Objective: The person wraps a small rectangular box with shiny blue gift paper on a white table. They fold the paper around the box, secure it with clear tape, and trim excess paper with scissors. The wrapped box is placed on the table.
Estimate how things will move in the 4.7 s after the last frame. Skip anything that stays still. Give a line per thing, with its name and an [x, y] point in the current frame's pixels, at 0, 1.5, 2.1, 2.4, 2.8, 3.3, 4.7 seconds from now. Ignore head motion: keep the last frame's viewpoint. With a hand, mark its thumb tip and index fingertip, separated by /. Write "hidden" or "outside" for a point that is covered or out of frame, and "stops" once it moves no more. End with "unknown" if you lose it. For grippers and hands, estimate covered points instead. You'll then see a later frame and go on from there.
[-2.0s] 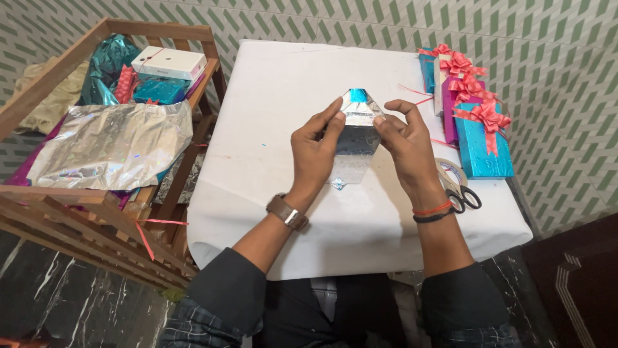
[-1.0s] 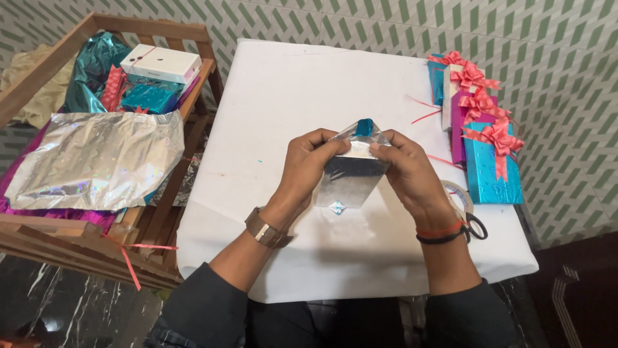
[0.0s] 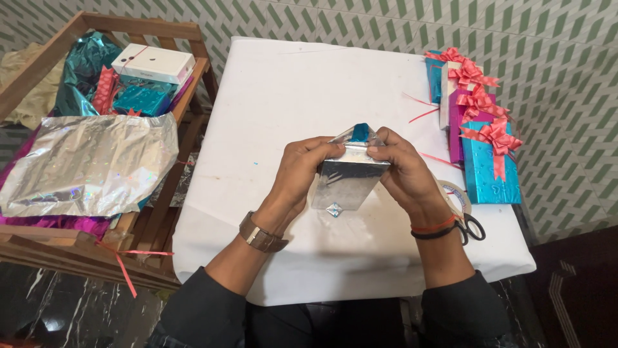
small box wrapped in silver foil paper: [348, 176] [346, 180] [348, 184] [348, 185] [348, 185] [351, 189] [364, 176]
left hand: [338, 150]/[348, 145] [337, 146]/[349, 138] [343, 153]/[352, 145] [344, 156]/[351, 146] [339, 157]/[344, 149] [360, 193]/[357, 161] [367, 186]/[365, 176]
right hand: [375, 148]/[375, 146] [376, 145]/[373, 139] [376, 152]/[372, 149] [379, 153]/[373, 152] [384, 154]/[378, 158] [390, 152]/[378, 149] [442, 154]/[436, 142]

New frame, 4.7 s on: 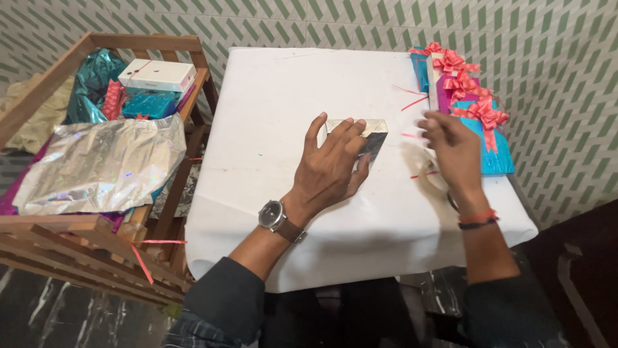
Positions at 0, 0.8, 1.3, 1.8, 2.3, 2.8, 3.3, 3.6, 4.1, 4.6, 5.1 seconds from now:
small box wrapped in silver foil paper: [361, 143] [365, 146] [364, 144] [365, 142] [364, 142] [367, 143] [362, 138] [357, 134] [355, 131] [357, 130] [278, 136]
roll of clear tape: [432, 170] [445, 176] [437, 159] [415, 168] [391, 184] [377, 195] [362, 194] [355, 191] [343, 195] [349, 184] [285, 175]
black-handled scissors: [451, 198] [448, 180] [434, 190] [405, 201] [383, 212] [434, 207] [412, 183] [389, 176] [403, 178] [387, 176] [303, 158]
left hand: [365, 153]/[363, 141] [365, 151]/[364, 138] [369, 155]/[370, 128] [372, 155]/[372, 144] [369, 151]/[369, 142] [366, 152]/[365, 147] [372, 153]/[364, 143] [369, 155]/[362, 137] [367, 155]/[359, 138] [360, 156]/[353, 136] [286, 162]/[278, 142]
right hand: [431, 124]/[425, 116] [431, 184]/[443, 179] [405, 181]/[417, 175] [379, 186]/[388, 178] [357, 201]/[368, 193] [441, 175]/[413, 182] [406, 158]/[389, 161] [376, 178]/[379, 149] [402, 159]/[394, 152] [378, 169]/[375, 154] [289, 163]/[281, 153]

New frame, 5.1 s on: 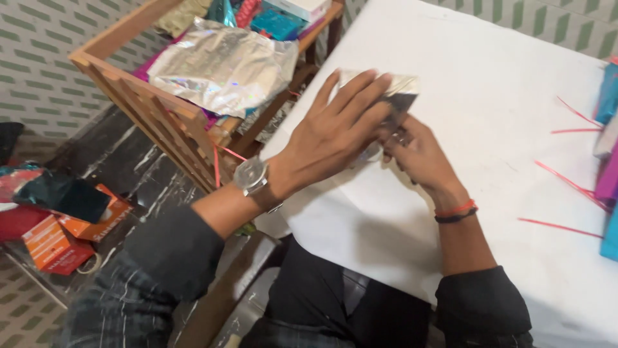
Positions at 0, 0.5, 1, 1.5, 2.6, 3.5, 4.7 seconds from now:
small box wrapped in silver foil paper: [384, 101] [368, 97] [370, 99] [367, 97] [485, 107] [539, 135] [543, 133]
roll of clear tape: [370, 151] [365, 169] [359, 163] [365, 154] [447, 172] [517, 198] [501, 187]
black-handled scissors: [401, 138] [418, 140] [437, 149] [428, 181] [522, 129] [599, 232] [514, 231]
left hand: [379, 134]/[381, 107] [369, 133]/[365, 103] [368, 134]/[362, 110] [367, 129]/[361, 106] [477, 140]/[490, 104] [532, 163]/[555, 123] [532, 162]/[553, 125]
right hand: [381, 135]/[378, 121] [395, 146]/[395, 114] [438, 140]/[436, 134] [432, 177]/[437, 141] [491, 128]/[495, 111] [579, 213]/[595, 191] [578, 241]/[528, 210]

